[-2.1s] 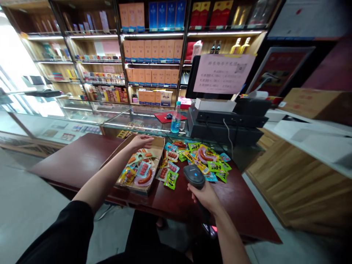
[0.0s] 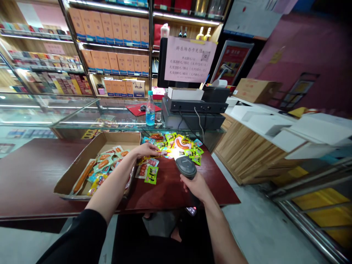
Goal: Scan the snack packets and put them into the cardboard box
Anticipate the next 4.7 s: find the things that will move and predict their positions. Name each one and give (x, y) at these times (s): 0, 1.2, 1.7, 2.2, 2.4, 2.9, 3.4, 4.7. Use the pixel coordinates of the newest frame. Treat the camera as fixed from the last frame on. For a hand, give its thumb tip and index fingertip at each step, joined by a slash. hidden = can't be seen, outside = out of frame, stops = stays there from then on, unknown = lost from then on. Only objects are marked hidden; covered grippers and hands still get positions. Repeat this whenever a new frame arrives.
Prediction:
gray handheld barcode scanner: (186, 167) (173, 165) (195, 170) (212, 177) (208, 176) (190, 173) (185, 172) (172, 169)
slim yellow snack packet: (167, 153) hidden hidden (110, 146) stops
light blue sausage packet: (181, 160) (181, 160) (181, 160) (184, 162) (183, 161) (167, 158) (167, 160) (117, 162)
right hand: (179, 176)/(183, 180) (167, 175)/(169, 178) (188, 179)/(190, 182) (204, 185)/(204, 189) (201, 184)/(201, 189) (185, 183)/(186, 186) (179, 181)/(181, 184) (166, 179)/(170, 183)

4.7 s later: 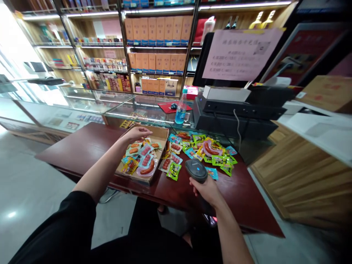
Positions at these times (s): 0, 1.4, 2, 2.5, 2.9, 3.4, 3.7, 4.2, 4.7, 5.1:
gray handheld barcode scanner: (196, 170) (231, 189) (211, 180) (203, 178) (205, 178) (205, 179) (201, 180) (202, 179) (202, 179) (192, 165)
light blue snack packet: (212, 173) (214, 173) (190, 161) (186, 159) (186, 167) (189, 163) (183, 154) (187, 160) (187, 160) (161, 135)
left hand: (154, 134)/(151, 135) (210, 181)/(210, 174) (192, 164)/(189, 163) (185, 162)/(185, 161) (184, 169)/(183, 161) (185, 165)/(185, 161) (189, 161)/(186, 158) (188, 160)/(186, 158) (188, 161)/(185, 158) (164, 135)/(159, 134)
right hand: (189, 179)/(192, 183) (221, 195)/(222, 201) (203, 188)/(206, 192) (196, 185)/(198, 186) (197, 186)/(200, 190) (197, 187)/(200, 191) (194, 188)/(197, 193) (195, 188)/(197, 193) (195, 187)/(197, 192) (186, 175)/(188, 177)

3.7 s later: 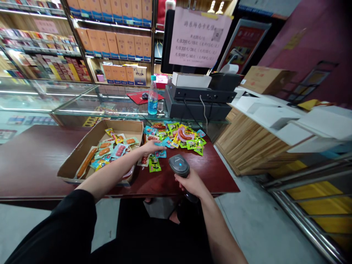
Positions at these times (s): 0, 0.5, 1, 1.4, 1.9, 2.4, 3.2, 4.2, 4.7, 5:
gray handheld barcode scanner: (179, 166) (180, 165) (180, 165) (170, 154) (173, 155) (190, 163) (182, 158) (179, 156) (168, 153) (176, 153)
light blue snack packet: (159, 145) (165, 150) (165, 151) (134, 129) (152, 151) hidden hidden hidden hidden hidden
green snack packet: (155, 165) (155, 165) (155, 165) (155, 165) (155, 165) (162, 162) (169, 142) (165, 134) hidden hidden
left hand: (167, 150)/(164, 148) (166, 149)/(163, 148) (166, 150)/(163, 148) (137, 129)/(132, 128) (152, 153)/(150, 148) (160, 165)/(164, 153) (173, 145)/(171, 140) (168, 139)/(164, 135) (126, 129)/(123, 126) (160, 142)/(157, 139)
right hand: (175, 175)/(177, 178) (175, 174)/(177, 178) (175, 174)/(177, 177) (165, 165)/(168, 166) (168, 166)/(170, 167) (184, 171)/(186, 173) (177, 165)/(179, 168) (174, 165)/(176, 167) (164, 163)/(166, 164) (171, 163)/(173, 166)

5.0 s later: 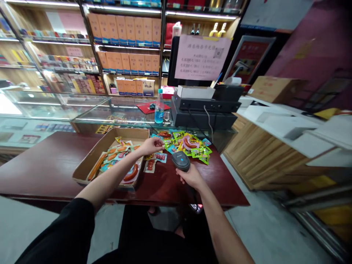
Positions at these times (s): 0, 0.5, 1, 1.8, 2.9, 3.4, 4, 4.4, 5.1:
gray handheld barcode scanner: (180, 161) (202, 168) (198, 168) (189, 167) (188, 167) (187, 163) (188, 163) (211, 168) (194, 165)
long yellow sausage packet: hidden (183, 146) (178, 146) (179, 150) (171, 156) (154, 159) (146, 173) stops
red curved-sausage packet: hidden hidden (186, 149) (186, 149) (186, 149) (186, 149) (186, 149) (188, 150) (176, 153)
left hand: (165, 149)/(163, 146) (182, 152)/(180, 146) (173, 152)/(170, 149) (173, 151)/(169, 148) (172, 144)/(170, 147) (160, 145)/(157, 147) (164, 149)/(163, 148) (184, 156)/(186, 149) (174, 151)/(172, 153)
right hand: (176, 170)/(178, 174) (196, 175)/(198, 180) (192, 176)/(194, 179) (183, 175)/(185, 177) (183, 175)/(185, 177) (182, 172)/(184, 175) (182, 170)/(185, 173) (204, 175)/(206, 179) (188, 173)/(191, 177)

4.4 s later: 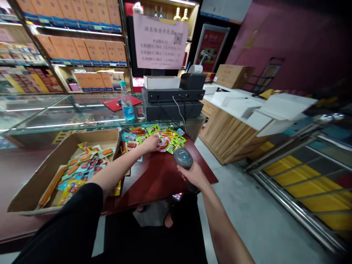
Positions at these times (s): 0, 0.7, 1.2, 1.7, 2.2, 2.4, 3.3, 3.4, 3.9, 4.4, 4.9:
gray handheld barcode scanner: (183, 158) (167, 158) (164, 159) (156, 164) (152, 166) (151, 165) (168, 167) (169, 167) (167, 167) (164, 162) (163, 162)
long yellow sausage packet: (118, 185) (118, 185) (118, 185) (118, 185) (118, 185) (118, 185) (119, 182) (123, 179) (137, 173) (142, 162) (143, 162)
red curved-sausage packet: (163, 143) (148, 150) (147, 149) (147, 150) (139, 142) (109, 134) (70, 148) stops
small yellow-backed sausage packet: (123, 169) (123, 169) (123, 169) (123, 169) (123, 169) (123, 169) (140, 168) (142, 168) (149, 168) (152, 166) (152, 166)
light blue sausage packet: (136, 156) (136, 156) (136, 156) (136, 156) (136, 156) (136, 156) (136, 156) (140, 155) (155, 156) hidden hidden
left hand: (159, 151)/(161, 143) (145, 148)/(145, 151) (143, 150)/(143, 150) (144, 151)/(144, 150) (133, 143)/(135, 143) (102, 137)/(105, 136) (129, 165)/(130, 164) (131, 163)/(132, 163) (147, 162)/(148, 157) (151, 155)/(149, 152) (150, 155)/(150, 153)
right hand: (177, 167)/(180, 169) (162, 167)/(165, 171) (158, 168)/(162, 172) (151, 175)/(153, 176) (147, 177)/(150, 176) (146, 177)/(149, 176) (163, 178)/(166, 179) (164, 179)/(167, 179) (162, 178)/(164, 178) (159, 172)/(161, 172) (158, 173)/(160, 173)

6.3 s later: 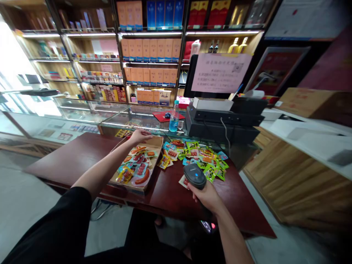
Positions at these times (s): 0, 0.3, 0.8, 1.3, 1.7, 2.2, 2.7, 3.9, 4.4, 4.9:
gray handheld barcode scanner: (195, 176) (208, 184) (211, 187) (207, 184) (208, 183) (207, 184) (203, 183) (221, 190) (219, 189) (217, 189)
small yellow-backed sausage packet: (184, 182) (184, 182) (190, 179) (187, 169) (190, 169) (189, 168) (182, 160) (155, 159) stops
left hand: (155, 138)/(151, 135) (185, 160)/(183, 157) (196, 188)/(189, 171) (191, 171)/(187, 170) (193, 171)/(191, 167) (189, 172)/(191, 168) (186, 162)/(184, 158) (199, 168)/(196, 164) (195, 186)/(198, 176) (197, 171)/(192, 171)
right hand: (187, 184)/(188, 185) (200, 191)/(202, 194) (203, 194)/(204, 198) (199, 191)/(200, 195) (200, 190)/(202, 195) (199, 192)/(202, 198) (195, 192)/(198, 194) (211, 197)/(213, 202) (210, 195)/(211, 199) (209, 196)/(210, 200)

